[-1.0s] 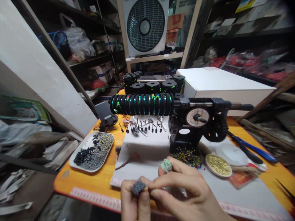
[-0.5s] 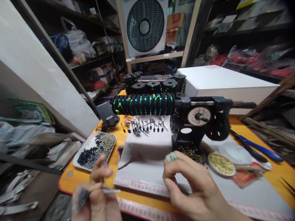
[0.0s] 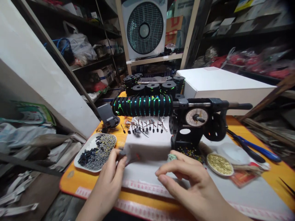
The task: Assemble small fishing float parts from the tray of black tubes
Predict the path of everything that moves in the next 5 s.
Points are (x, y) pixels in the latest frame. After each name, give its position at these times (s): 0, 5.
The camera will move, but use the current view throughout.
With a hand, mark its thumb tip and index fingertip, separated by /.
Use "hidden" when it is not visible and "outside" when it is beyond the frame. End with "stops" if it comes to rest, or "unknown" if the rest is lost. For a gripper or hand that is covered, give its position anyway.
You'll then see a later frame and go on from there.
bunch of pale green beads: (172, 158) (164, 165)
right hand: (161, 174)/(158, 182) (158, 184)/(153, 193)

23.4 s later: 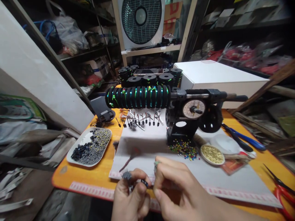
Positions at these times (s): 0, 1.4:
bunch of gray beads on thin wires: (127, 176) (121, 184)
left hand: (142, 183)/(142, 178) (146, 191)/(140, 189)
right hand: (162, 189)/(166, 197) (151, 186)/(146, 194)

